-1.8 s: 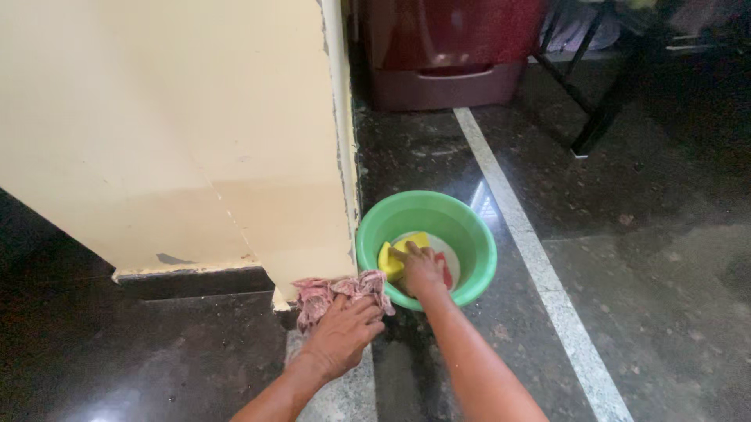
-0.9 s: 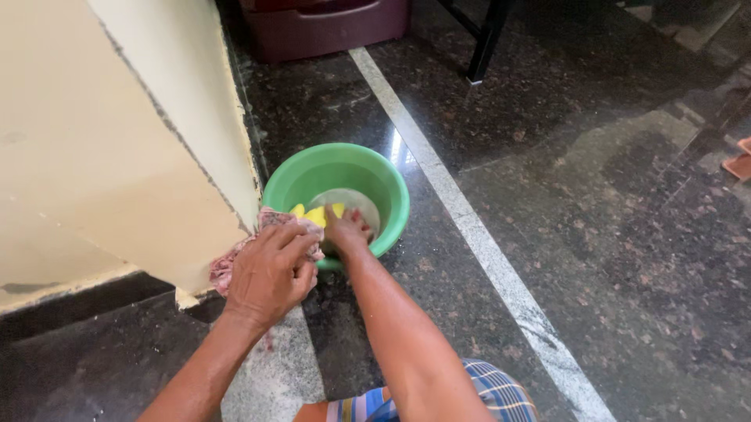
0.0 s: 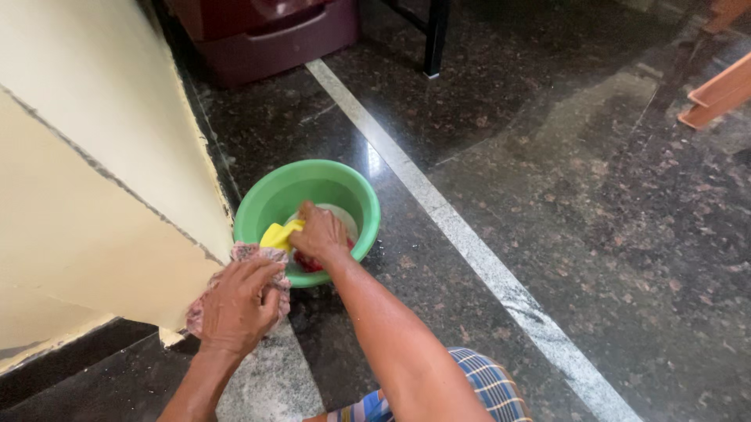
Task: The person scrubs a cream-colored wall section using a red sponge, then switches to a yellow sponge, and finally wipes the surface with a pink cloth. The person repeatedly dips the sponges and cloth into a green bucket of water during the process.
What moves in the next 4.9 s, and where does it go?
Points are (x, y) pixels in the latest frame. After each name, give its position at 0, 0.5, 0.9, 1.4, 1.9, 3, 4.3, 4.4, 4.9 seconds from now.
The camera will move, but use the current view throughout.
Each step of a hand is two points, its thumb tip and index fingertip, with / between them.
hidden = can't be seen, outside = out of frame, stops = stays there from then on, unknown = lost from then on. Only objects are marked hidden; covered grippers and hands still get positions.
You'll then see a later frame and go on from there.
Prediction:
green plastic basin: (307, 222) (307, 222) (316, 235) (300, 322) (75, 420) outside stops
yellow sponge: (280, 236) (294, 236) (298, 261) (259, 320) outside outside outside outside outside
pink cloth: (238, 285) (219, 300) (270, 335) (211, 402) outside outside outside stops
left hand: (273, 288)/(279, 265) (260, 314)/(272, 289) (255, 292)/(266, 292) (218, 344)/(213, 356) outside outside outside outside outside
right hand: (296, 233)/(300, 215) (307, 231)/(314, 231) (310, 263)/(312, 259) (266, 329)/(270, 326) outside/(57, 411) outside outside outside outside

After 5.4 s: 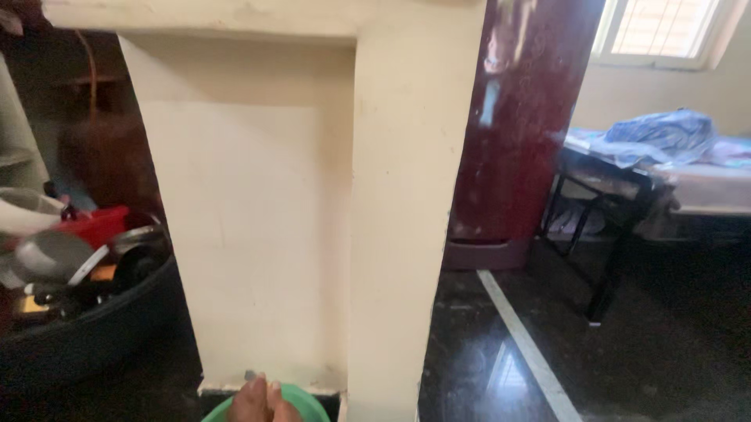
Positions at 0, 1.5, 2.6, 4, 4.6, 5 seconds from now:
yellow sponge: hidden (292, 122) (232, 17) (223, 32) (240, 35) (212, 21)
left hand: (271, 362)/(276, 376) (289, 168)/(296, 123) (191, 209)/(213, 201) (241, 334)/(244, 335) (231, 225)/(231, 212) (195, 81)/(187, 42)
right hand: (262, 353)/(252, 359) (294, 173)/(298, 135) (214, 64)/(205, 6) (240, 47)/(218, 18) (262, 55)/(252, 29) (219, 36)/(218, 28)

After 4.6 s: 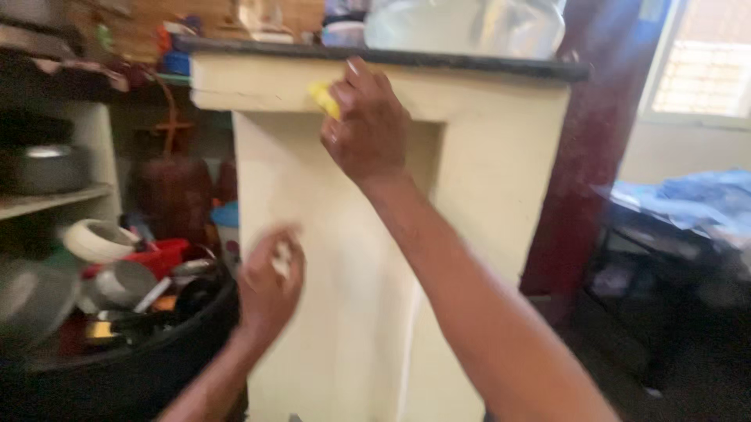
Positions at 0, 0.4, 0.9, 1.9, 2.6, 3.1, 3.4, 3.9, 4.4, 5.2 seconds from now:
yellow sponge: (326, 98) (295, 82) (298, 68) (321, 71) (275, 66) (193, 56) (185, 62) (313, 147) (248, 216) (288, 164)
left hand: (292, 256)/(291, 244) (281, 134)/(275, 101) (201, 86)/(188, 61) (216, 88)/(191, 61) (191, 79)/(170, 56) (158, 106)/(191, 90) (167, 130)/(203, 115) (219, 203)/(224, 197) (225, 227)/(223, 211) (238, 296)/(247, 290)
right hand: (342, 114)/(337, 94) (299, 94)/(299, 88) (307, 93)/(306, 68) (337, 102)/(329, 68) (272, 90)/(265, 66) (204, 89)/(193, 62) (204, 98)/(186, 71) (300, 160)/(308, 135) (264, 238)/(242, 223) (302, 206)/(281, 179)

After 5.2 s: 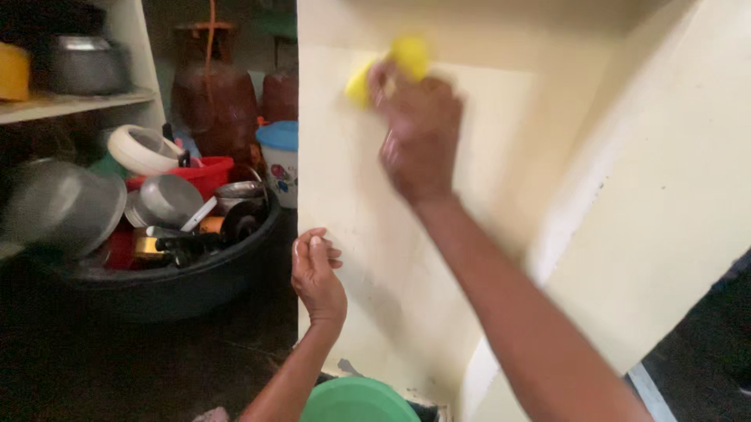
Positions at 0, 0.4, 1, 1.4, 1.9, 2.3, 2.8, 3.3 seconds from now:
yellow sponge: (386, 70) (391, 55) (372, 85) (363, 135) (376, 125) (363, 246) (376, 264) (377, 249)
left hand: (314, 242)/(323, 235) (313, 261)/(316, 256) (309, 283)/(320, 279) (316, 321)/(328, 317) (305, 306)/(318, 295) (317, 305)/(326, 292) (328, 311)/(330, 296) (331, 345)/(335, 343)
right hand: (400, 132)/(376, 92) (427, 90)/(392, 59) (397, 127)/(378, 90) (381, 171)/(355, 148) (392, 182)/(359, 155) (379, 272)/(352, 251) (394, 287)/(365, 273) (396, 276)/(369, 261)

